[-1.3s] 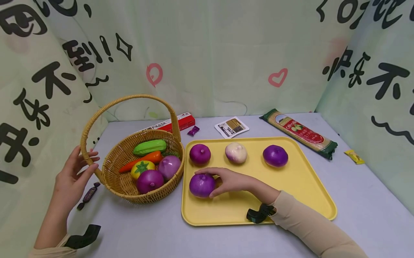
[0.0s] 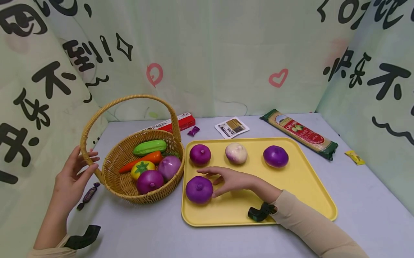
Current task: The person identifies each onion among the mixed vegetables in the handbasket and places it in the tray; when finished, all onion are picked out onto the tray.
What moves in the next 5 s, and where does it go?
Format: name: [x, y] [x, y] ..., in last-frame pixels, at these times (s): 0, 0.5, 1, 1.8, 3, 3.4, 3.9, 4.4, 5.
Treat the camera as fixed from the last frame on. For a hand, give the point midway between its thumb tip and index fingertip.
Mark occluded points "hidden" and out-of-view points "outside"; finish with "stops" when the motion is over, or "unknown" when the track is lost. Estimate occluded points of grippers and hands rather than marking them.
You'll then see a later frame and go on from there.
right hand: [210, 183] [212, 179] [213, 168] [204, 153] [163, 161] [155, 166] [153, 173] stops

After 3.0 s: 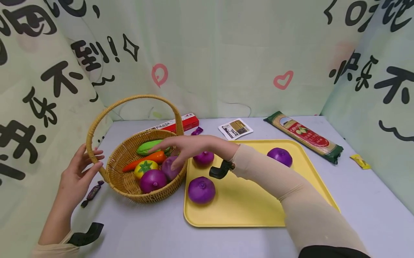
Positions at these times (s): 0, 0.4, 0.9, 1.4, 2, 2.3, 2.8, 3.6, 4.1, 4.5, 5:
magenta onion: [153, 181] [153, 181] [153, 181] [153, 181] [153, 181] [153, 181] [151, 183] [150, 184] [148, 174] [149, 165] [160, 156]
right hand: [167, 161] [158, 166] [156, 173] [156, 172] [154, 173] [155, 174] [154, 180] [155, 183] [154, 170] [156, 162] [168, 152]

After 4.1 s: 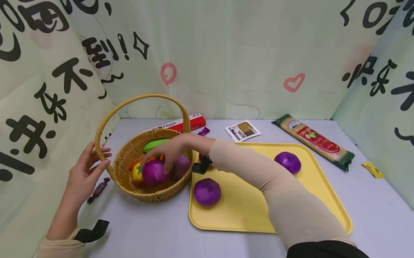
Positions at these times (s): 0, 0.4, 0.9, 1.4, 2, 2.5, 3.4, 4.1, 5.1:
magenta onion: [155, 173] [156, 165] [168, 156] [186, 153] [206, 149] [215, 152] [234, 154] [243, 159] [252, 167]
right hand: [160, 170] [163, 162] [175, 152] [193, 149] [212, 144] [223, 148] [241, 150] [250, 155] [258, 165]

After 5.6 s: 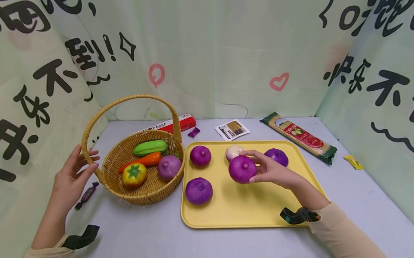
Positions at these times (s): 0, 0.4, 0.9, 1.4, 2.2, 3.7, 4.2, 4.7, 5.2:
magenta onion: [242, 169] [241, 172] [241, 174] [240, 180] [240, 185] [235, 186] stops
right hand: [249, 166] [248, 168] [247, 171] [246, 176] [247, 179] [249, 178] [250, 176] [251, 175] [251, 166]

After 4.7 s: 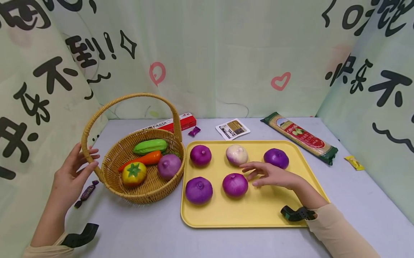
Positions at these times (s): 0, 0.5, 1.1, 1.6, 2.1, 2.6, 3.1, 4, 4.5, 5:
light purple onion: [169, 166] [169, 166] [169, 166] [169, 166] [169, 166] [169, 166] [169, 166] [169, 168] [163, 172] [161, 175]
right hand: [251, 175] [252, 166] [241, 151] [225, 146] [209, 140] [185, 143] [172, 150] [167, 156] [161, 158] [161, 164]

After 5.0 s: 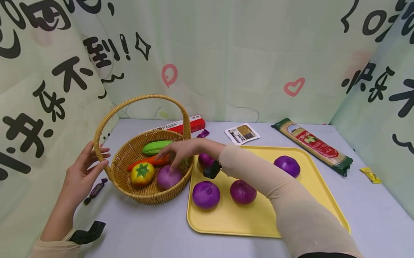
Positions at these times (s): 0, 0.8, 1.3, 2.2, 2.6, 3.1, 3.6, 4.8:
light purple onion: [169, 177] [163, 181] [156, 183] [154, 180] [157, 177] [160, 170] [164, 164] [207, 153]
right hand: [169, 166] [166, 173] [161, 181] [160, 182] [162, 176] [165, 169] [169, 163] [214, 151]

